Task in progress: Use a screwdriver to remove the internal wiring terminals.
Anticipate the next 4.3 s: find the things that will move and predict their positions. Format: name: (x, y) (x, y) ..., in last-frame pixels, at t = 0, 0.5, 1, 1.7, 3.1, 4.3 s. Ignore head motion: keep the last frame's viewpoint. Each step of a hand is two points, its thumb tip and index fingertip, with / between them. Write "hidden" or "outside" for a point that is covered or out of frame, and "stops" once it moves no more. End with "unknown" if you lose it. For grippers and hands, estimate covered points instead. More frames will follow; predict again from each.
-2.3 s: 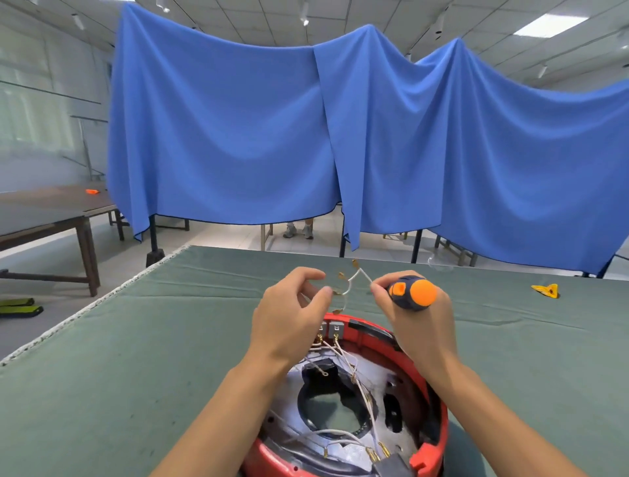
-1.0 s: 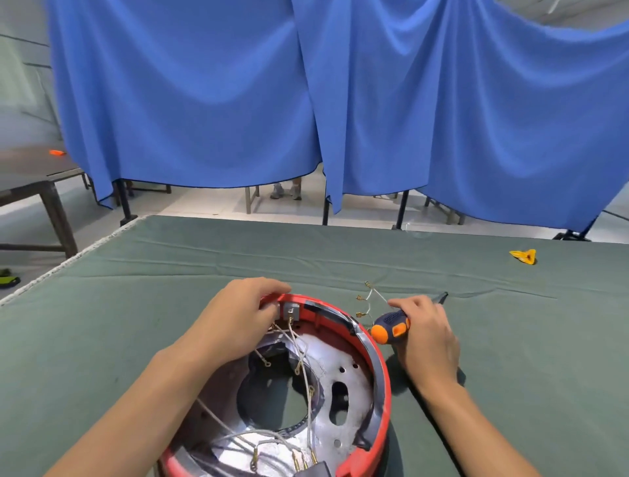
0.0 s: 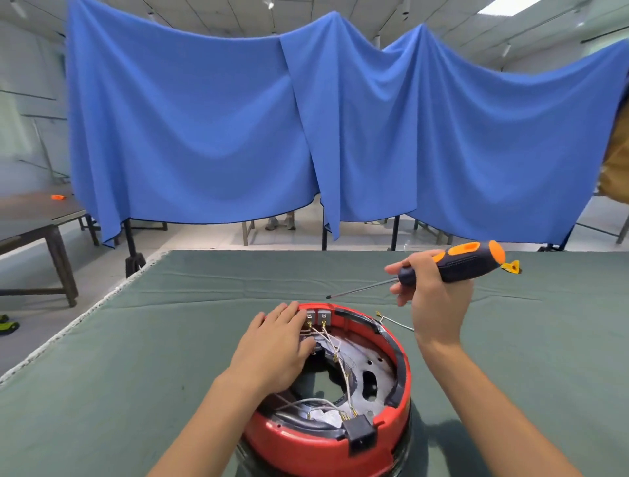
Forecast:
black and orange screwdriver: (454, 266) (448, 265) (447, 270) (459, 252) (439, 252) (426, 229)
red round cooker body: (327, 388) (326, 384) (325, 384) (327, 382) (325, 384) (324, 376)
left hand: (313, 331)/(307, 299) (299, 312)/(306, 296) (305, 321)/(321, 302) (310, 321)/(323, 309) (311, 321)/(324, 310) (307, 316)/(319, 304)
right hand: (412, 260)/(407, 270) (411, 258)/(409, 273) (409, 261)/(406, 278) (426, 245)/(418, 266) (411, 249)/(411, 262) (396, 230)/(398, 245)

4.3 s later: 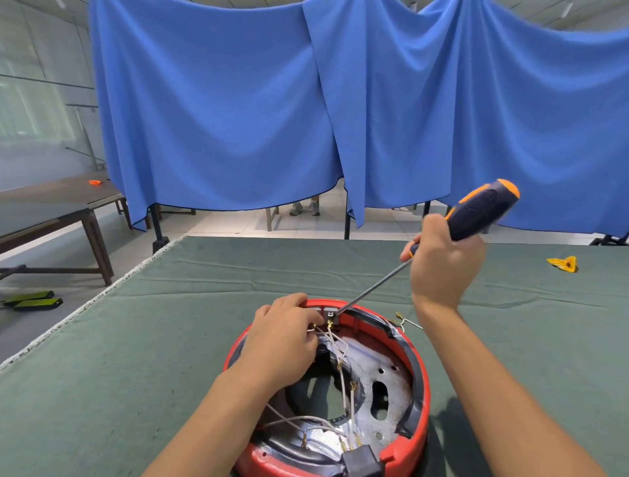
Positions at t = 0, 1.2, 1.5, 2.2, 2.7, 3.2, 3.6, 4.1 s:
black and orange screwdriver: (465, 219) (505, 249) (481, 257) (487, 230) (402, 263) (410, 264) (415, 315) (451, 242)
red round cooker body: (328, 396) (330, 402) (330, 403) (334, 390) (334, 390) (331, 399) (328, 401) (328, 412)
long white wire with brass terminals: (342, 379) (342, 386) (345, 387) (322, 272) (349, 250) (367, 265) (390, 317) (421, 330)
left hand: (314, 319)/(330, 304) (328, 323)/(321, 329) (338, 335)/(326, 340) (301, 237)/(316, 246) (344, 249)/(361, 260) (323, 290)/(331, 293) (303, 310)/(319, 300) (298, 309)/(309, 284)
right hand: (425, 221)/(427, 240) (465, 240)/(451, 264) (439, 251)/(429, 278) (412, 205)/(421, 212) (350, 267)/(366, 269) (382, 269)/(394, 271) (414, 311)/(409, 304) (406, 236)/(400, 252)

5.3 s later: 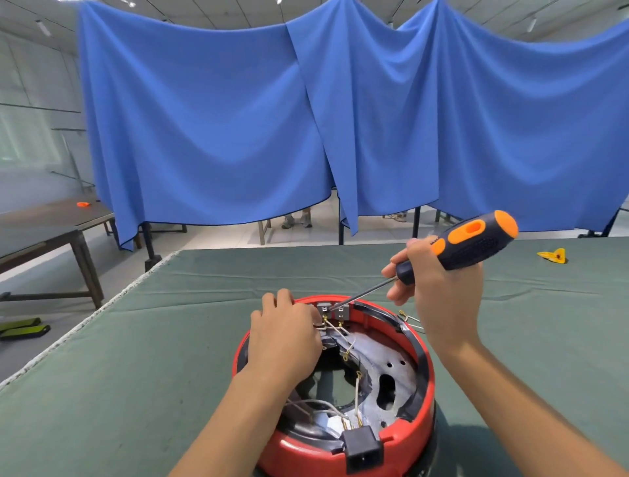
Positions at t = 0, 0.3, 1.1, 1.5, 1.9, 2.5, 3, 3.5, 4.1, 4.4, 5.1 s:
black and orange screwdriver: (455, 250) (442, 228) (441, 219) (430, 193) (451, 214) (431, 216) (470, 246) (457, 237) (476, 214) (464, 213) (476, 240)
left hand: (311, 316)/(322, 303) (317, 318)/(325, 305) (292, 311)/(296, 287) (287, 316)/(300, 295) (289, 318)/(304, 294) (287, 318)/(300, 297) (291, 320)/(306, 307) (296, 322)/(315, 302) (287, 317)/(295, 291) (295, 334)/(279, 299) (303, 321)/(312, 312)
right hand: (407, 246)/(395, 264) (396, 234)/(388, 253) (395, 223)/(393, 238) (399, 200)/(397, 217) (415, 216)/(411, 228) (410, 216)/(402, 229) (436, 240)/(426, 256) (428, 234)/(421, 247) (440, 210)/(435, 227) (424, 210)/(416, 228) (437, 231)/(429, 254)

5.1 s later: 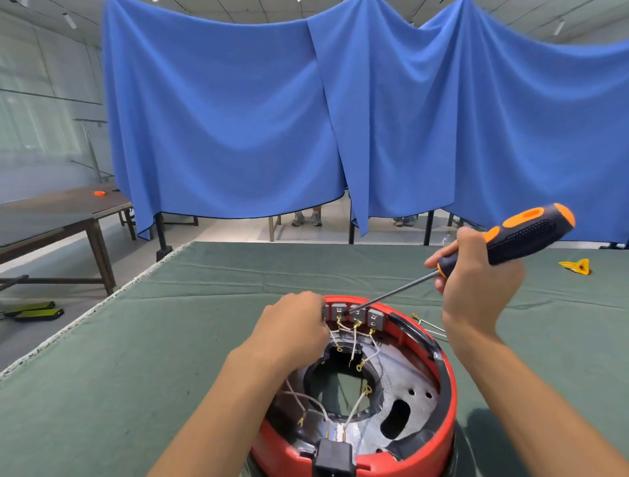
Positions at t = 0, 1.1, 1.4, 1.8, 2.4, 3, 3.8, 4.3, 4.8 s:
black and orange screwdriver: (503, 243) (432, 176) (471, 203) (468, 203) (468, 198) (447, 210) (495, 230) stops
red round cooker body: (352, 392) (341, 397) (335, 398) (337, 401) (335, 398) (336, 393) stops
left hand: (313, 319)/(322, 310) (317, 326)/(330, 303) (314, 323)/(328, 303) (320, 325)/(328, 301) (318, 324)/(326, 307) (321, 326)/(326, 304) (308, 315)/(326, 299) (308, 312)/(325, 294) (310, 310)/(326, 290)
right hand: (461, 232)/(451, 255) (405, 186)/(412, 204) (431, 203)/(434, 224) (428, 207)/(436, 228) (435, 191)/(428, 219) (418, 212)/(413, 228) (457, 220)/(442, 247) (456, 219)/(441, 243) (458, 220)/(451, 243)

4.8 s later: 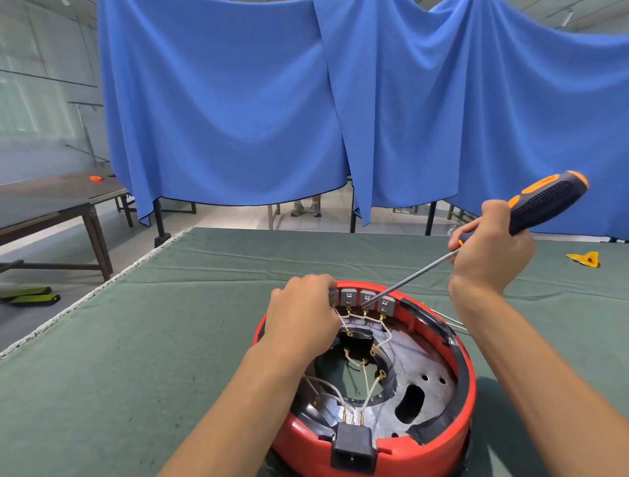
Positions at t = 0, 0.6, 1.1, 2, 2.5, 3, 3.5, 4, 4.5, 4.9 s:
black and orange screwdriver: (524, 211) (529, 218) (530, 218) (548, 206) (575, 154) (441, 236) (455, 248) (526, 208) (546, 212) (533, 217)
red round cooker body: (364, 384) (396, 383) (396, 383) (396, 383) (396, 383) (396, 383) (396, 383) (374, 358) (377, 369) (377, 376)
short white wire with brass terminals: (363, 372) (363, 369) (354, 334) (339, 275) (428, 253) (407, 256) (441, 301) (441, 310) stops
left hand: (321, 297)/(337, 277) (346, 342)/(346, 346) (351, 337)/(354, 344) (333, 259)/(325, 267) (416, 251)/(412, 249) (417, 271)/(411, 271) (387, 263)/(393, 259) (325, 317)/(307, 284) (339, 314)/(340, 269) (354, 313)/(348, 272)
right hand: (483, 204)/(474, 229) (476, 203)/(465, 238) (476, 204)/(469, 237) (493, 185)/(479, 233) (519, 154)/(541, 185) (417, 257)/(435, 267) (454, 260)/(465, 272) (473, 197)/(482, 230) (489, 203)/(483, 235) (477, 218)/(478, 242)

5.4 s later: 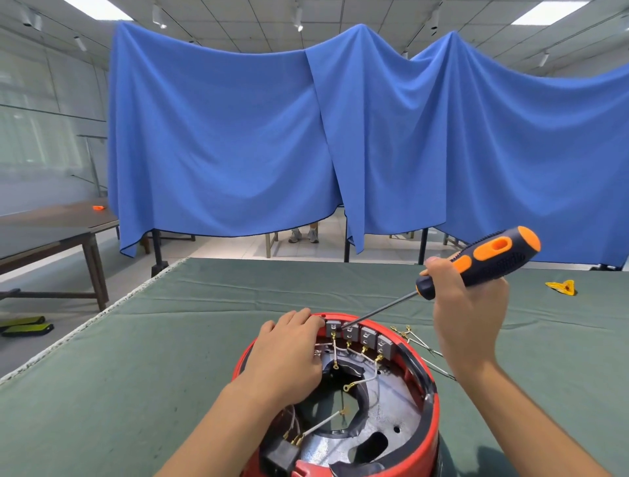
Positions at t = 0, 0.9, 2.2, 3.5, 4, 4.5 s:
black and orange screwdriver: (476, 265) (455, 241) (469, 250) (463, 250) (472, 253) (463, 252)
red round cooker body: (336, 403) (339, 409) (339, 414) stops
left hand: (323, 342)/(329, 305) (324, 348)/(328, 333) (339, 348)/(322, 352) (326, 340)/(325, 348) (322, 338)/(320, 349) (320, 338)/(319, 349)
right hand: (433, 257)/(434, 280) (414, 243)/(408, 262) (435, 245)/(434, 265) (424, 245)/(413, 270) (432, 248)/(432, 272) (421, 244)/(406, 270)

